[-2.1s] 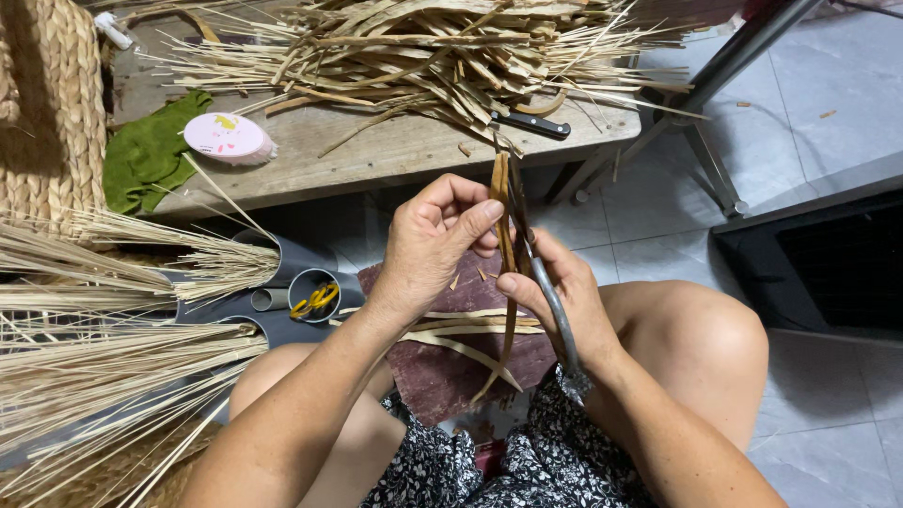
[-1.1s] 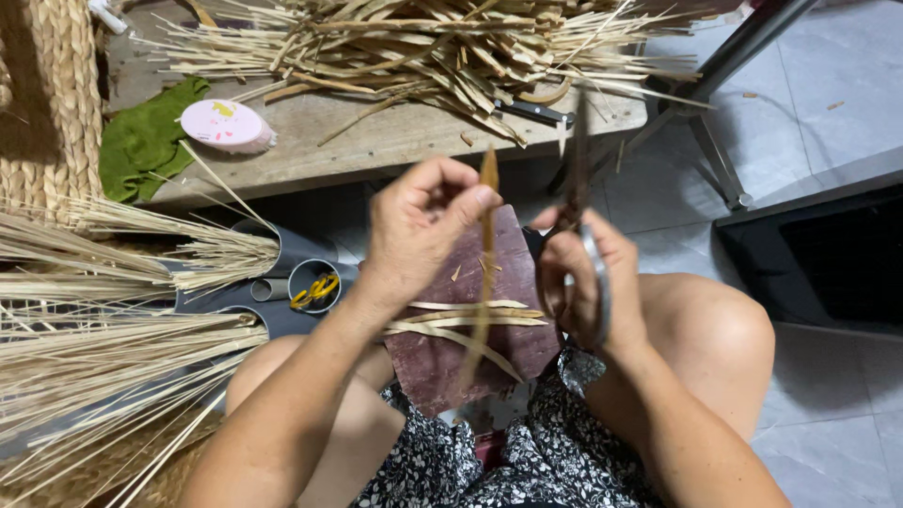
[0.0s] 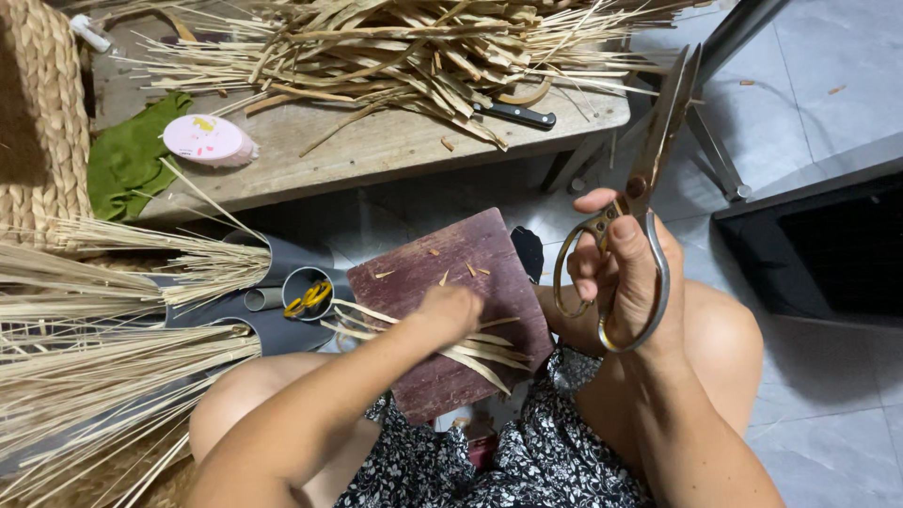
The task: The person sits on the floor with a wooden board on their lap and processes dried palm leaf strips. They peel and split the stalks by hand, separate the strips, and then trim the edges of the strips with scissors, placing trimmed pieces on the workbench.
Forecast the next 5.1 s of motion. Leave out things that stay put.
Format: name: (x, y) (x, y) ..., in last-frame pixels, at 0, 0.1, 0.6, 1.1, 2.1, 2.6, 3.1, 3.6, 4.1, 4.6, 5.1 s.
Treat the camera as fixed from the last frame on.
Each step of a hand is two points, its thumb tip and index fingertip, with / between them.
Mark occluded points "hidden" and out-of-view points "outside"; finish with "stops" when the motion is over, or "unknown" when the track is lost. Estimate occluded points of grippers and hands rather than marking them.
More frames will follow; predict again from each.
large metal scissors: (635, 195) (635, 194) (579, 200) (558, 206) (496, 248) (498, 239) (517, 232) (501, 240) (498, 246) (506, 238) (649, 191)
tan dried palm leaf strip: hidden hidden (450, 23) (461, 96) (487, 268) (492, 286) (517, 322) (490, 301) (485, 320) (479, 322) (389, 267)
left hand: (473, 308)/(471, 300) (474, 252)/(468, 245) (461, 37)/(463, 26) (449, 114)/(444, 100) (463, 211)/(460, 209) (465, 212)/(462, 218) (455, 234)/(488, 211) (454, 216)/(458, 202) (457, 221)/(461, 211) (456, 223)/(461, 212) (499, 267)/(496, 264)
right hand: (628, 219)/(591, 205) (626, 221)/(590, 207) (564, 222)/(544, 213) (520, 257)/(537, 195) (465, 305)/(496, 223) (475, 296)/(498, 226) (496, 288)/(484, 231) (482, 299)/(489, 230) (483, 303)/(490, 237) (488, 296)/(491, 242) (622, 227)/(610, 183)

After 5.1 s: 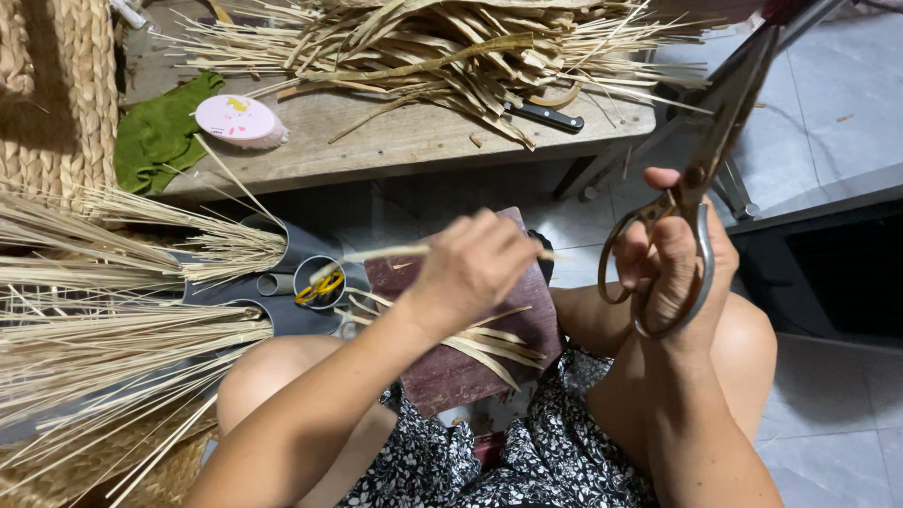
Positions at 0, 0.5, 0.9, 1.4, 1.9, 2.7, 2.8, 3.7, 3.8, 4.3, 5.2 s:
large metal scissors: (690, 186) (683, 192) (660, 184) (590, 220) (535, 237) (537, 245) (537, 245) (551, 230) (542, 235) (537, 245) (561, 232)
tan dried palm leaf strip: (420, 251) (458, 313) (458, 313) (458, 313) hidden hidden hidden hidden hidden hidden hidden
long olive-brown palm leaf strip: (446, 61) (446, 61) (456, 56) (523, 186) (510, 249) (512, 261) (511, 266) (539, 312) (534, 310) (543, 323) (535, 337)
left hand: (528, 257)/(527, 254) (497, 144)/(498, 134) (506, 58)/(510, 41) (519, 151)/(518, 138) (496, 202)/(497, 187) (500, 202)/(501, 195) (499, 204)/(500, 195) (496, 200)/(496, 188) (494, 199)/(494, 188) (501, 205)/(500, 196) (501, 207)/(511, 194)
right hand: (664, 218)/(649, 179) (663, 231)/(645, 188) (638, 222)/(623, 186) (550, 274)/(575, 201) (503, 297)/(533, 215) (508, 295)/(528, 228) (510, 293)/(528, 230) (524, 271)/(528, 224) (517, 277)/(525, 227) (506, 286)/(514, 239) (524, 272)/(526, 235)

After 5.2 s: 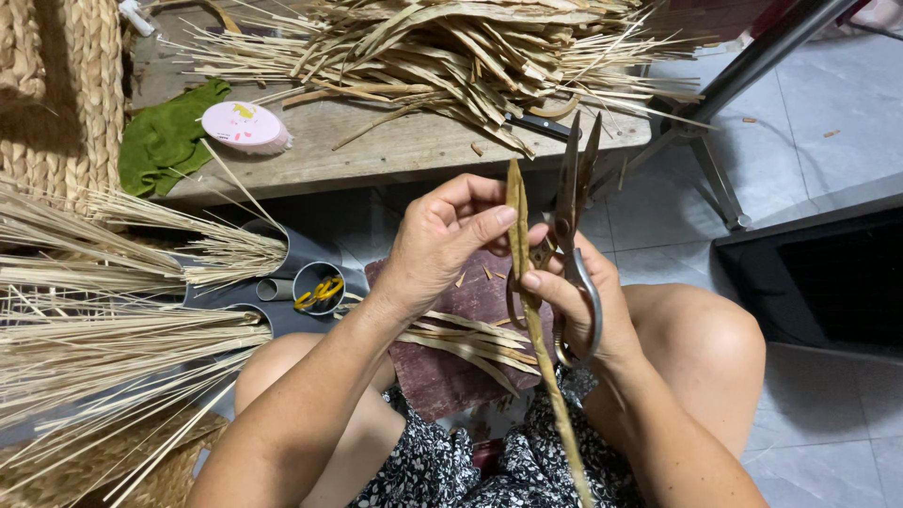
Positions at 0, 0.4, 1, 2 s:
large metal scissors: (563, 237) (565, 238) (538, 252) (665, 207)
long olive-brown palm leaf strip: (539, 336) (546, 343) (507, 278) (471, 230)
left hand: (506, 211)/(516, 199) (511, 218)/(520, 209) (506, 221)/(513, 214) (499, 228)/(491, 218)
right hand: (527, 275)/(529, 239) (530, 276)/(529, 240) (510, 290)/(522, 238) (631, 233)/(622, 209)

